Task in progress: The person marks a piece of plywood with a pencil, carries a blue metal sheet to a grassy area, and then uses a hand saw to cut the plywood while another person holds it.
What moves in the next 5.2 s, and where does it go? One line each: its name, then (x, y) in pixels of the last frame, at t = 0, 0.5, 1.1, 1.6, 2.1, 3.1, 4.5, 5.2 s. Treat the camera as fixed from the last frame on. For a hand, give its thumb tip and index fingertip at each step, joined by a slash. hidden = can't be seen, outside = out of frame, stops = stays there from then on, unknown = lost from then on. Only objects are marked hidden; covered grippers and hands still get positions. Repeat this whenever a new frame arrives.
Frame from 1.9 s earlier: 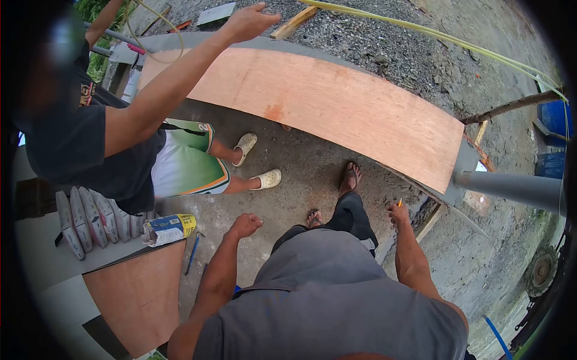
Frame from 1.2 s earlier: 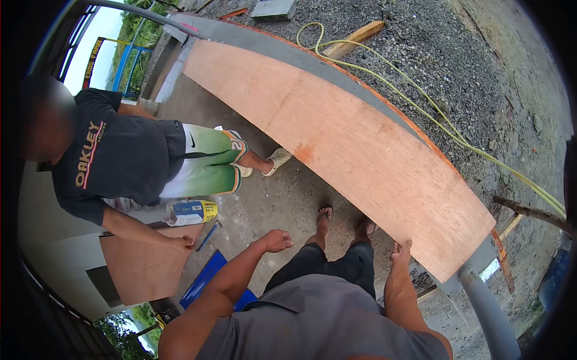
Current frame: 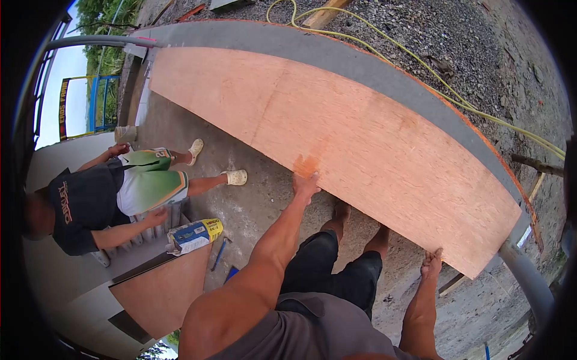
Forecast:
long narrow plywood strip: (323, 121) (318, 125) (379, 156) (377, 155) (166, 87) stops
yellow pencil: hidden hidden (435, 263) (434, 272) (445, 264) (420, 263) (330, 222) hidden
left hand: (316, 174)/(310, 171) (303, 165)/(296, 165) (303, 165)/(305, 167) (305, 171)/(304, 175) (326, 242)/(320, 235) unknown
right hand: (442, 247)/(435, 248) (438, 251)/(431, 251) (437, 252)/(433, 252) (434, 262)/(428, 264) (435, 263)/(434, 269) (410, 270)/(415, 270) (336, 233)/(342, 231) (293, 322)/(296, 321)

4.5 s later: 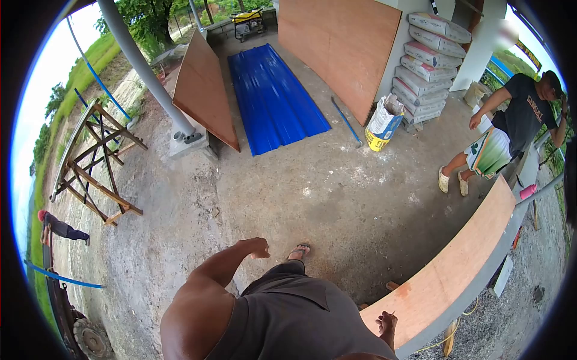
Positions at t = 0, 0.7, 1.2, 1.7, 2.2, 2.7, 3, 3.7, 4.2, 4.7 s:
wide plywood sheet with a rough edge: (203, 88) (203, 88) (203, 88) (194, 87) (198, 77) (208, 68) (223, 66) (227, 61) (226, 58) (221, 54)
yellow pencil: (392, 314) hidden hidden (260, 96) (192, 78) (205, 61) (222, 50) (228, 53) (222, 64) (216, 48)
left hand: (268, 255)/(262, 254) (214, 188)/(214, 189) (194, 117)/(192, 119) (174, 100)/(173, 105) (191, 91)/(189, 93) (211, 65)/(211, 67) (216, 50)/(217, 53) (215, 47)/(219, 42) (220, 46)/(223, 44) (212, 42)/(215, 39)
right hand: (382, 313)/(381, 315) (315, 229)/(315, 232) (300, 159)/(301, 161) (256, 100)/(258, 101) (188, 81)/(193, 81) (206, 61)/(207, 60) (223, 50)/(223, 50) (228, 54)/(229, 53) (219, 65)/(225, 65) (215, 47)/(219, 47)

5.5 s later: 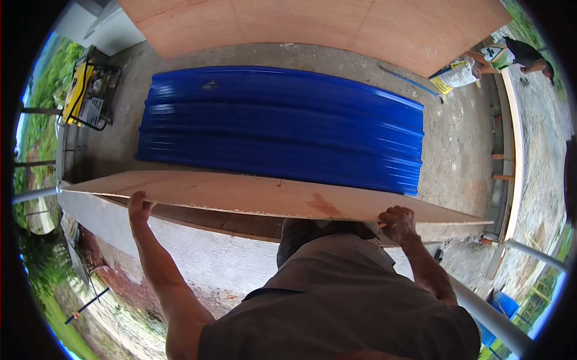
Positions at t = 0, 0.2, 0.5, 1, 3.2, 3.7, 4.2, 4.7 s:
wide plywood sheet with a rough edge: (261, 196) (267, 187) (298, 136) (317, 1) (208, 29) stops
blue corrugated metal sheet: (281, 121) (281, 121) (281, 121) (281, 121) (281, 121) (281, 121) (291, 124) (304, 117)
yellow pencil: (382, 225) (405, 208) (466, 160) (450, 44) hidden hidden hidden hidden
left hand: (144, 193)/(145, 188) (135, 180)/(139, 176) (108, 125)/(116, 128) outside/(164, 7) (99, 86)/(105, 81) (240, 210)/(236, 196) (241, 201)/(238, 193) (255, 165)/(259, 148)
right hand: (382, 221)/(386, 220) (405, 203)/(409, 204) (459, 157)/(469, 156) (446, 45)/(452, 38) (284, 170)/(284, 174) (299, 181)/(300, 181) (311, 172)/(309, 175) (314, 165)/(313, 167)

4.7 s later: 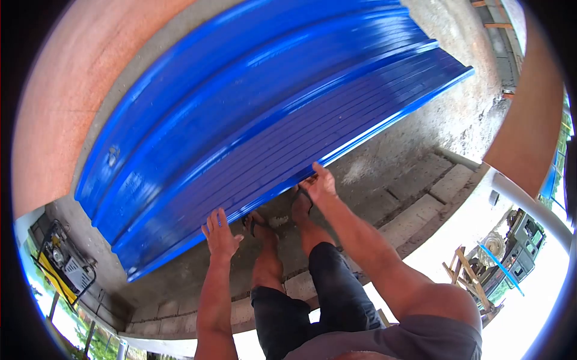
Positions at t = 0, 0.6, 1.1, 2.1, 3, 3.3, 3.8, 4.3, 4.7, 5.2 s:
blue corrugated metal sheet: (239, 121) (248, 30) outside (528, 44) (549, 98) (547, 109) (548, 137) (546, 151) (543, 148) (544, 144)
left hand: (237, 235)/(220, 210) (119, 230)/(116, 212) unknown
right hand: (313, 162)/(314, 164) (295, 47)/(285, 73) unknown

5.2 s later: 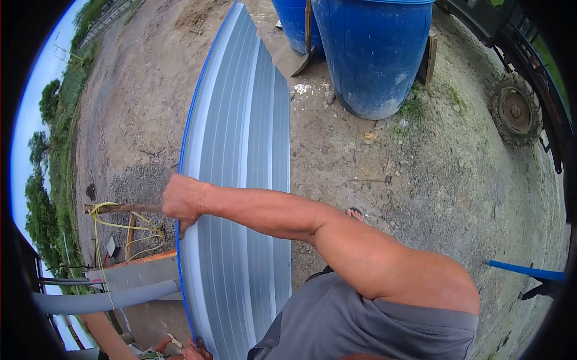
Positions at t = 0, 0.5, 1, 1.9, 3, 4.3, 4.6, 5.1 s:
blue corrugated metal sheet: (234, 225) (212, 97) (175, 60) (114, 83) (85, 123) (67, 128) (64, 127) (62, 124)
left hand: (200, 347)/(200, 350) (187, 214)/(187, 219) (153, 112)/(153, 116) (106, 102)/(107, 106) (75, 124)/(75, 127) (61, 137)/(60, 139) (59, 137)/(58, 138) (59, 132)/(59, 133)
right hand: (186, 237)/(185, 210) (181, 102)/(180, 90) (152, 67)/(151, 63) (103, 87)/(102, 86) unknown

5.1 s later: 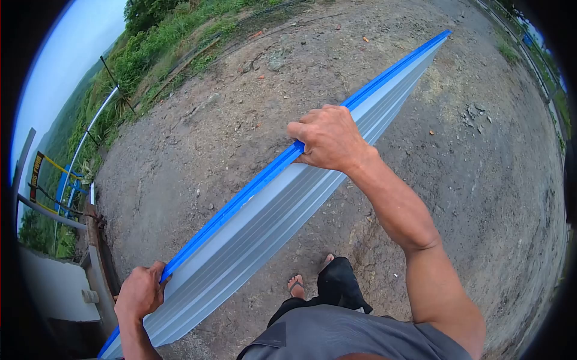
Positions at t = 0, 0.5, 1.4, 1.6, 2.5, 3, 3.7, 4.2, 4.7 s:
blue corrugated metal sheet: (261, 220) outside outside outside outside outside outside outside outside
left hand: (165, 282)/(161, 276) (246, 5)/(246, 4) outside outside outside outside outside outside outside
right hand: (291, 157)/(307, 137) outside outside outside outside outside outside outside outside

